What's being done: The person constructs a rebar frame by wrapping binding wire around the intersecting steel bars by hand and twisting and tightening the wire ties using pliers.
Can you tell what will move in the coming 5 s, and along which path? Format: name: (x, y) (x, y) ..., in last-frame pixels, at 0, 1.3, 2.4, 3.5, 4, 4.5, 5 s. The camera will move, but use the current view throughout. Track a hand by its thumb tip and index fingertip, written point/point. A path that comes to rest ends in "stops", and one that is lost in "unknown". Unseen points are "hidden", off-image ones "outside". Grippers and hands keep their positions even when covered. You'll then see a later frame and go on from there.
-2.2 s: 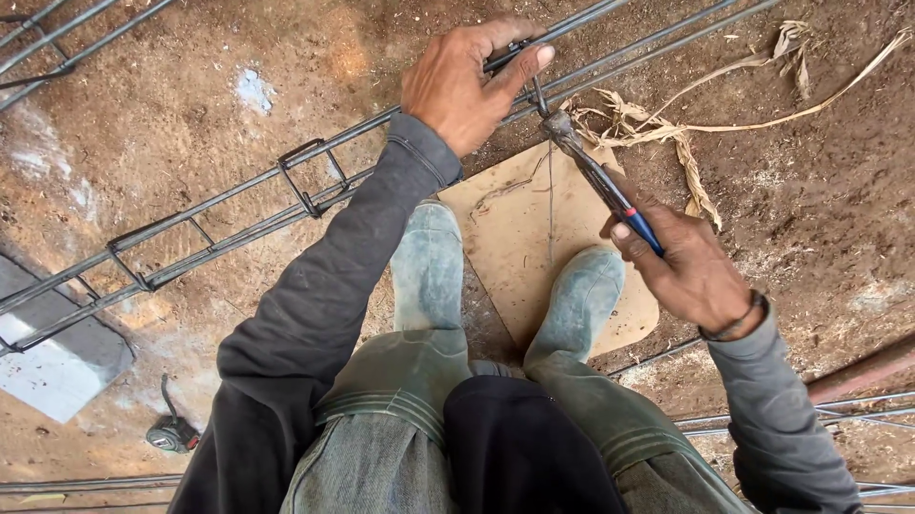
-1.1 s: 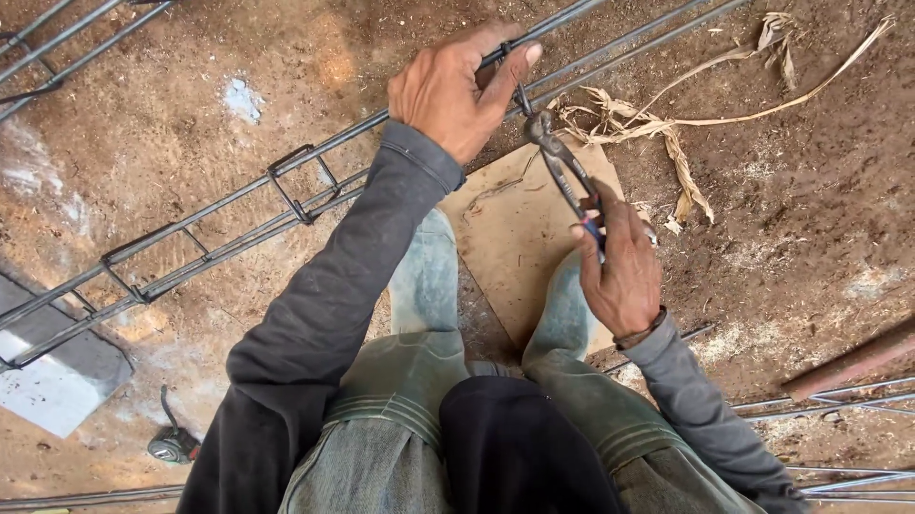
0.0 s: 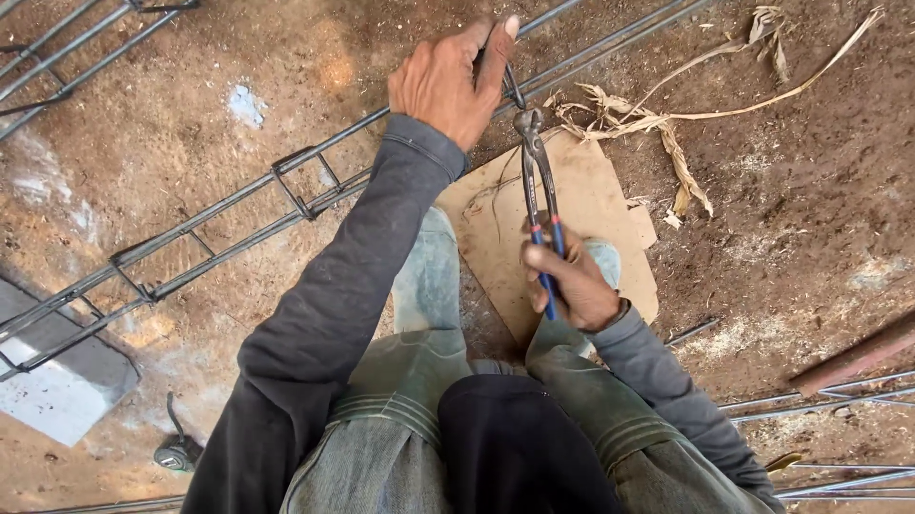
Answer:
blue-handled pliers: (540, 207) (565, 180) (530, 203) (526, 213) (531, 212) (576, 190) (631, 183)
long steel rebar cage: (307, 183) (307, 187) (295, 187) (298, 187) (282, 189) (285, 178) (289, 167)
thin binding wire: (508, 160) (515, 167) (513, 110) (522, 108) (510, 102) hidden hidden
left hand: (511, 29)/(489, 45) (507, 39)/(492, 40) (505, 38)/(489, 27) (510, 42)/(498, 6) (496, 29)/(484, 0) unknown
right hand: (540, 243)/(531, 240) (569, 216)/(571, 196) (566, 209)/(542, 250) (546, 241)/(524, 239) (565, 213)/(561, 249) (601, 214)/(577, 217) (612, 211)/(603, 182)

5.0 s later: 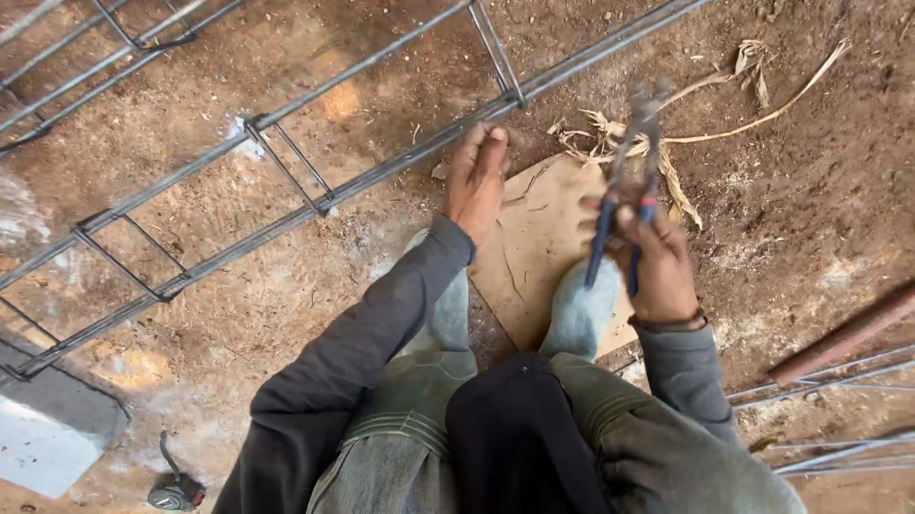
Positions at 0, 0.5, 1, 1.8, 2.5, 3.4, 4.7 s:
blue-handled pliers: (631, 183) (665, 141) stops
long steel rebar cage: (290, 164) (290, 164) (290, 164) (290, 164) (290, 164) (290, 164) (374, 116)
thin binding wire: hidden hidden hidden (588, 173) (648, 131) (828, 60) (725, 22)
left hand: (499, 131)/(517, 146) (379, 227)/(387, 230) (433, 220)/(436, 212) (569, 159)/(564, 155) (629, 135)/(623, 131) (835, 53)/(825, 53) (733, 12)/(725, 1)
right hand: (622, 213)/(610, 184) (458, 274)/(484, 256) (496, 254)/(509, 241) (606, 183)/(621, 172) (673, 131)/(654, 156) (843, 98)/(844, 76) (720, 43)/(708, 54)

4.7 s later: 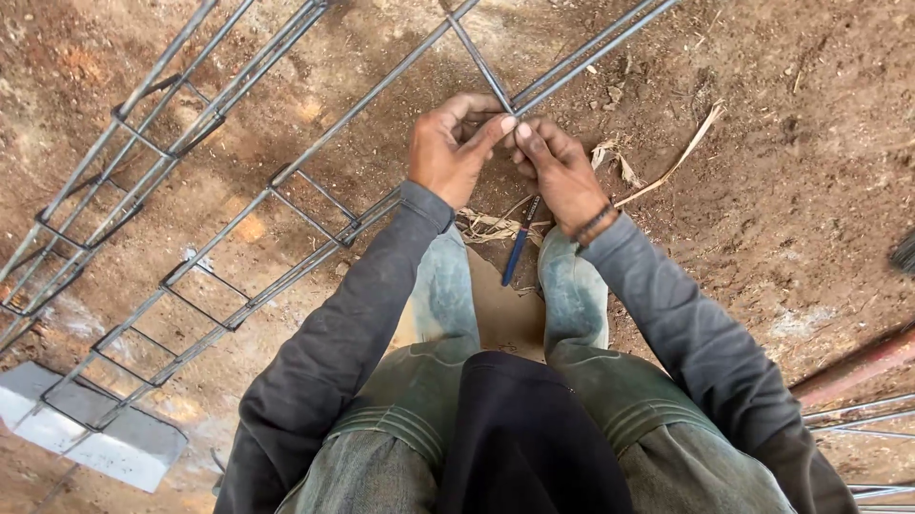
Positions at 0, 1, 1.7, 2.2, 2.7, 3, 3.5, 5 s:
long steel rebar cage: (315, 207) (305, 207) (303, 203) (302, 209) (309, 209) (305, 209) (309, 211) (290, 216)
thin binding wire: (515, 124) (495, 118) (507, 133) (513, 145) (519, 153) (510, 153) (514, 124) (537, 148)
left hand: (507, 121)/(502, 111) (492, 124)/(495, 112) (493, 102)/(492, 109) (492, 102)/(489, 120) (496, 110)/(498, 115) (494, 111)/(493, 115) (494, 110)/(497, 115) (495, 134)/(525, 127)
right hand: (523, 137)/(517, 148) (488, 131)/(493, 103) (506, 156)/(515, 149) (524, 110)/(522, 116) (516, 100)/(511, 66) (566, 102)/(553, 89) (529, 125)/(536, 119) (534, 181)/(585, 152)

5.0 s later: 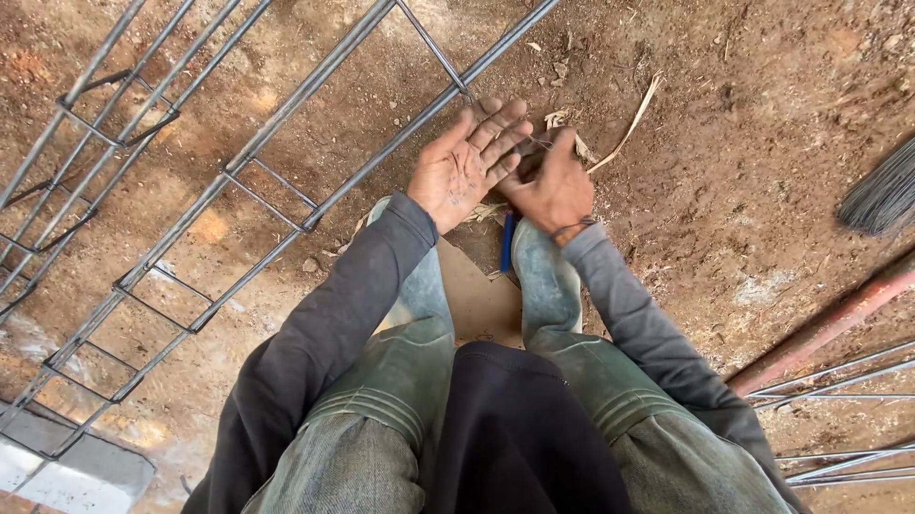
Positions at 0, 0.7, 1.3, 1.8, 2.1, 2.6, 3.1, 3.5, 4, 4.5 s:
blue-handled pliers: (512, 221) (582, 179) (505, 154) (501, 157) (506, 148) (512, 188) (530, 131) (535, 112) (501, 185) (517, 164)
thin binding wire: (508, 126) (483, 109) (469, 114) (475, 112) (477, 106) (473, 102) (465, 110) (468, 109) (464, 107) (474, 96)
left hand: (466, 112)/(495, 105) (494, 123)/(492, 135) (475, 139)/(470, 128) (480, 144)/(474, 126) (480, 147)/(478, 131) (499, 106)/(530, 118) (491, 105)/(526, 100) (494, 102)/(526, 83) (485, 94)/(522, 132) (514, 96)/(528, 110)
right hand: (507, 164)/(554, 135) (611, 165)/(599, 118) (534, 187)/(522, 122) (529, 186)/(520, 132) (529, 166)/(530, 146) (526, 184)/(525, 182) (560, 155)/(590, 107) (574, 131)/(603, 77) (549, 192)/(531, 203) (547, 189)/(559, 183)

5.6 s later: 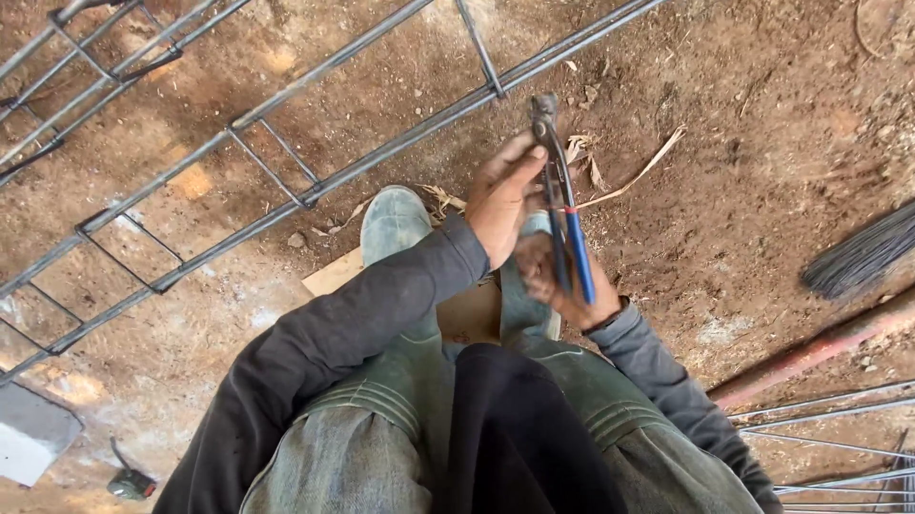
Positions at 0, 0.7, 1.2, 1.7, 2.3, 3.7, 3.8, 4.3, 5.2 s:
blue-handled pliers: (562, 200) (636, 112) stops
long steel rebar cage: (274, 163) (274, 163) (274, 163) (262, 170) (264, 184) (321, 215) (321, 216) (314, 219) (324, 216)
thin binding wire: hidden (534, 145) (455, 98) outside (501, 63) (506, 113) (504, 113) (526, 132) (530, 137)
left hand: (536, 151)/(555, 131) (514, 156)/(532, 169) (442, 116)/(465, 94) (459, 22)/(463, 22) (502, 100)/(503, 97) (496, 115)/(519, 130) (496, 115)/(519, 136) (519, 112)/(519, 144) (523, 119)/(525, 134)
right hand: (580, 233)/(526, 246) (574, 156)/(584, 131) (565, 105)/(587, 135) outside (499, 20)/outside (535, 116)/(529, 104) (532, 115)/(529, 107) (535, 159)/(537, 151) (542, 126)/(537, 119)

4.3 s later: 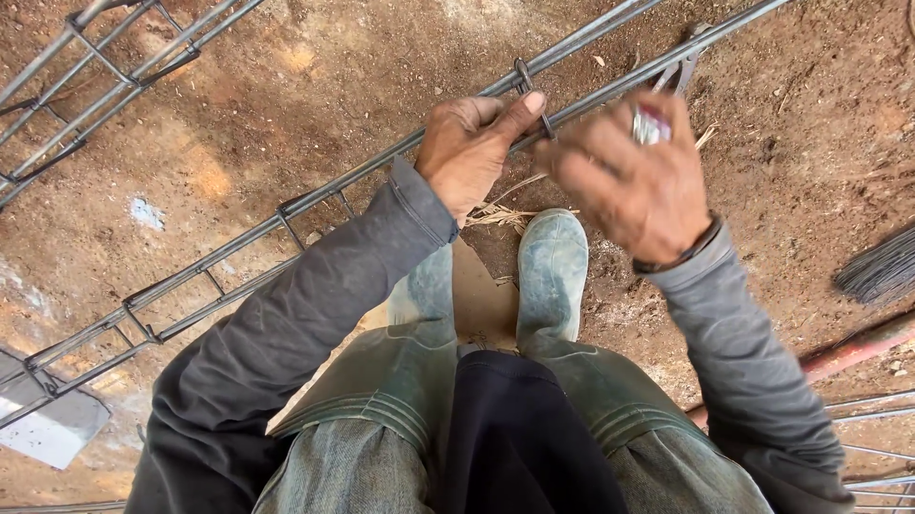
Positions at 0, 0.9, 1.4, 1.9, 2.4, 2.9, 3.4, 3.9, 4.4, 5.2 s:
blue-handled pliers: (672, 79) (672, 79) (672, 79) (672, 79) (672, 79) (672, 79) (672, 79) (672, 79) (672, 79) (664, 111)
long steel rebar cage: (317, 221) (326, 220) (349, 215) (332, 217) (334, 218) (332, 214) (334, 216) stops
thin binding wire: (540, 128) (545, 133) (548, 127) (544, 130) (556, 152) (552, 145) (547, 143) (557, 149) (552, 150) (547, 150)
right hand: (549, 159)/(552, 151) (557, 121)/(553, 113) (563, 91)/(559, 76) (567, 88)/(582, 84) (564, 153)/(575, 145) (563, 148)/(574, 136) (555, 149)/(581, 146) (561, 154)/(547, 165) (557, 163)/(565, 169) (619, 164)/(655, 143)

